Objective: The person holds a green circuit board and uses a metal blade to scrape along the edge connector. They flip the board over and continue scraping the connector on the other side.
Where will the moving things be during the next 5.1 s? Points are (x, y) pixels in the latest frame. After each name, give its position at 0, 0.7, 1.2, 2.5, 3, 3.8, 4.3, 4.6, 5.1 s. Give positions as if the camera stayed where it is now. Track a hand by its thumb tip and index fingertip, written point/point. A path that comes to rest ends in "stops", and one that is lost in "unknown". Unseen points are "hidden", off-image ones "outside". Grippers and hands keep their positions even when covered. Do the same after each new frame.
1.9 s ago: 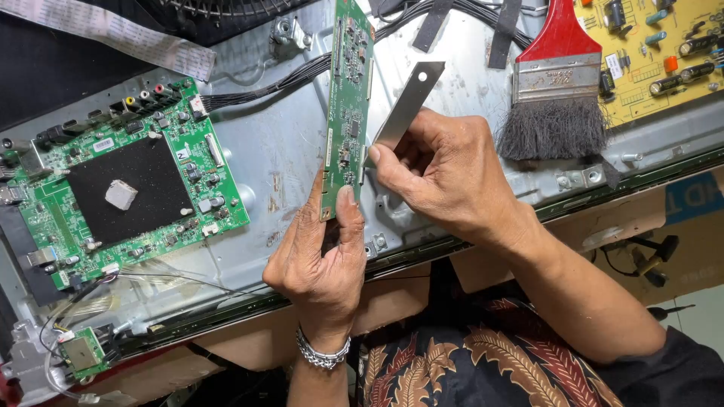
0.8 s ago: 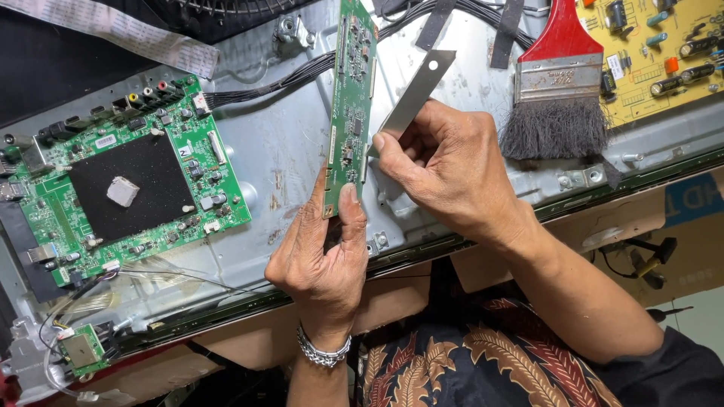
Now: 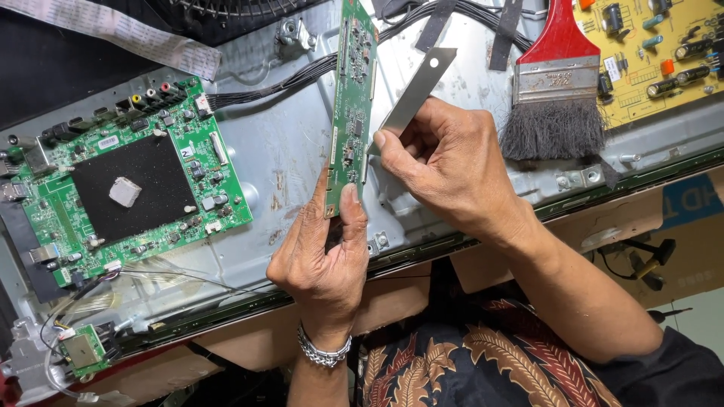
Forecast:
right hand: (383, 136)/(398, 153) (383, 132)/(399, 149) (381, 146)/(392, 162) (378, 146)/(396, 165) (379, 141)/(406, 167) (381, 137)/(407, 166) (382, 130)/(406, 155) (383, 129)/(401, 156) (380, 142)/(404, 170)

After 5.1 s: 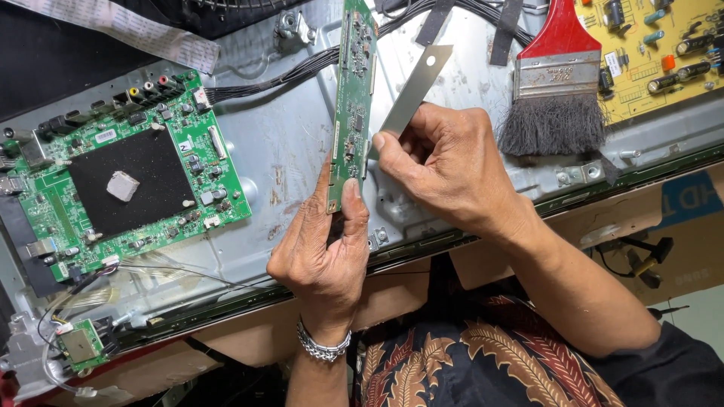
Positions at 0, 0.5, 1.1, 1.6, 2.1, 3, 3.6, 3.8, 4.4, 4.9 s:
right hand: (381, 136)/(404, 165) (376, 151)/(395, 174) (376, 149)/(401, 173) (375, 152)/(395, 175) (380, 130)/(397, 159) stops

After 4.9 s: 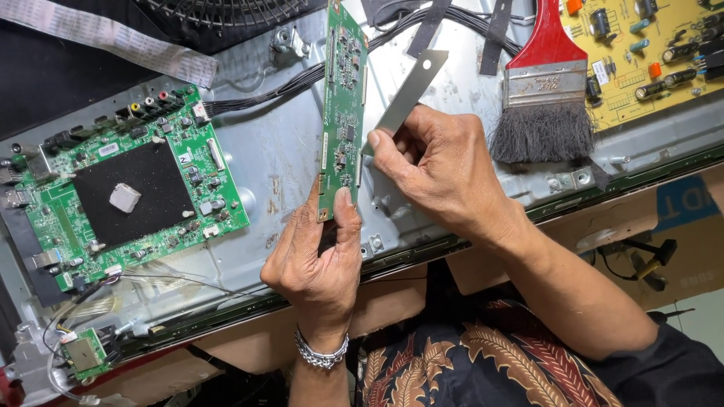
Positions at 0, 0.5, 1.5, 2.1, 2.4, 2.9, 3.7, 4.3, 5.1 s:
metal cutter blade: (406, 97) (406, 94) (407, 97) (404, 97) (398, 108) (395, 112) (394, 110) (387, 120) (397, 111)
left hand: (341, 192)/(319, 177) (341, 191)/(321, 176) (341, 191)/(321, 176) (341, 192)/(321, 175) (342, 191)/(322, 176) (335, 192)/(320, 178) (332, 192)/(318, 179) (334, 190)/(319, 179) (328, 186)/(325, 187)
right hand: (376, 137)/(397, 161) (375, 131)/(400, 158) (377, 133)/(399, 160) (375, 136)/(405, 159) (371, 148)/(401, 174) (367, 152)/(387, 174) (367, 154)/(390, 175) (368, 164)/(389, 181) (367, 152)/(384, 169)

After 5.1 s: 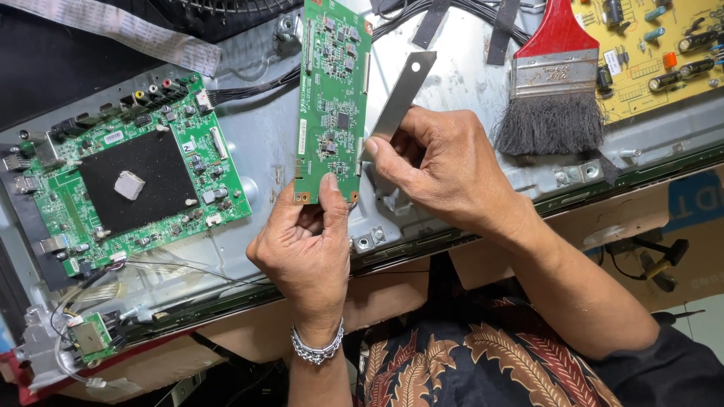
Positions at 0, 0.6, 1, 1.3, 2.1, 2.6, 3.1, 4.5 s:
narrow green circuit board: (333, 102) (362, 124) (433, 174) (430, 169) (430, 172) (429, 175) stops
metal cutter blade: (399, 102) (481, 98) (528, 111) (423, 93) (410, 93) (411, 95) (414, 102) (415, 109)
left hand: (329, 177)/(326, 178) (305, 194)/(316, 207) (408, 116)/(375, 155) (389, 110)/(399, 88) (388, 116)/(406, 89) stops
right hand: (369, 143)/(385, 161) (425, 138)/(414, 139) (477, 179)/(467, 167) (407, 135)/(396, 121) (392, 130)/(391, 123) (393, 130)/(394, 126) (396, 138)/(393, 138) (399, 145)/(401, 146)

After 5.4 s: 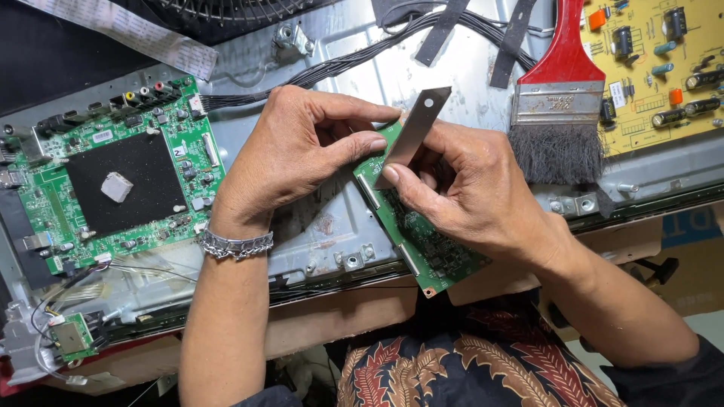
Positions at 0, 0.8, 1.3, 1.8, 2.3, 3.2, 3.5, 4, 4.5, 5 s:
narrow green circuit board: (419, 206) (419, 206) (418, 207) (418, 208) (418, 208) (419, 207) (419, 207) (419, 198) (398, 222) (376, 247)
metal cutter blade: (413, 136) (413, 136) (415, 140) (413, 148) (412, 122) (413, 128) (416, 130) (474, 153) (477, 119) (480, 80)
left hand: (383, 140)/(402, 116) (385, 138)/(400, 117) (386, 141)/(401, 118) (385, 141)/(400, 117) (385, 141)/(401, 120) (387, 142)/(400, 118) (387, 141)/(402, 119) (379, 148)/(390, 115) outside/(340, 358) (314, 286)/(287, 233)
right hand: (392, 171)/(397, 172) (391, 171)/(395, 175) (393, 176)/(401, 182) (394, 182)/(405, 187) (385, 154)/(386, 150) (388, 159)/(391, 165) (389, 162)/(393, 168) (434, 192)/(425, 189) (684, 223)/(684, 221) (426, 111)/(430, 101)

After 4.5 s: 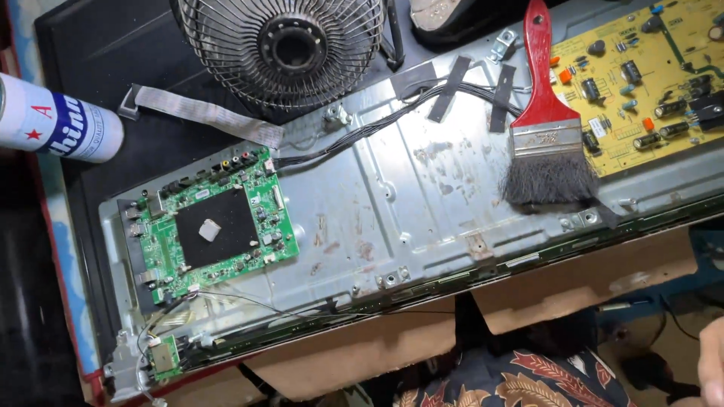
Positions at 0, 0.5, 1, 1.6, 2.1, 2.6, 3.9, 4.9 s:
narrow green circuit board: (423, 236) (407, 256) (401, 240) (367, 238) (363, 233) (390, 203) (424, 201) (424, 203)
metal cutter blade: (471, 155) (468, 130) (439, 117) (506, 152) (477, 160) (498, 232) (449, 200) (450, 201)
left hand: (424, 352)/(382, 304) (361, 288)/(340, 249) (382, 268)/(355, 235) (360, 268)/(351, 253) (356, 262)/(350, 257) (361, 179)/(345, 147) (430, 168)/(413, 134) (428, 171)/(410, 140)
right hand: (722, 246)/(721, 245) (434, 153)/(437, 147) (411, 138)/(415, 129) (466, 180)/(464, 176) (444, 186)/(435, 171) (467, 253)/(463, 248) (427, 222)/(431, 222) (426, 222)/(436, 231)

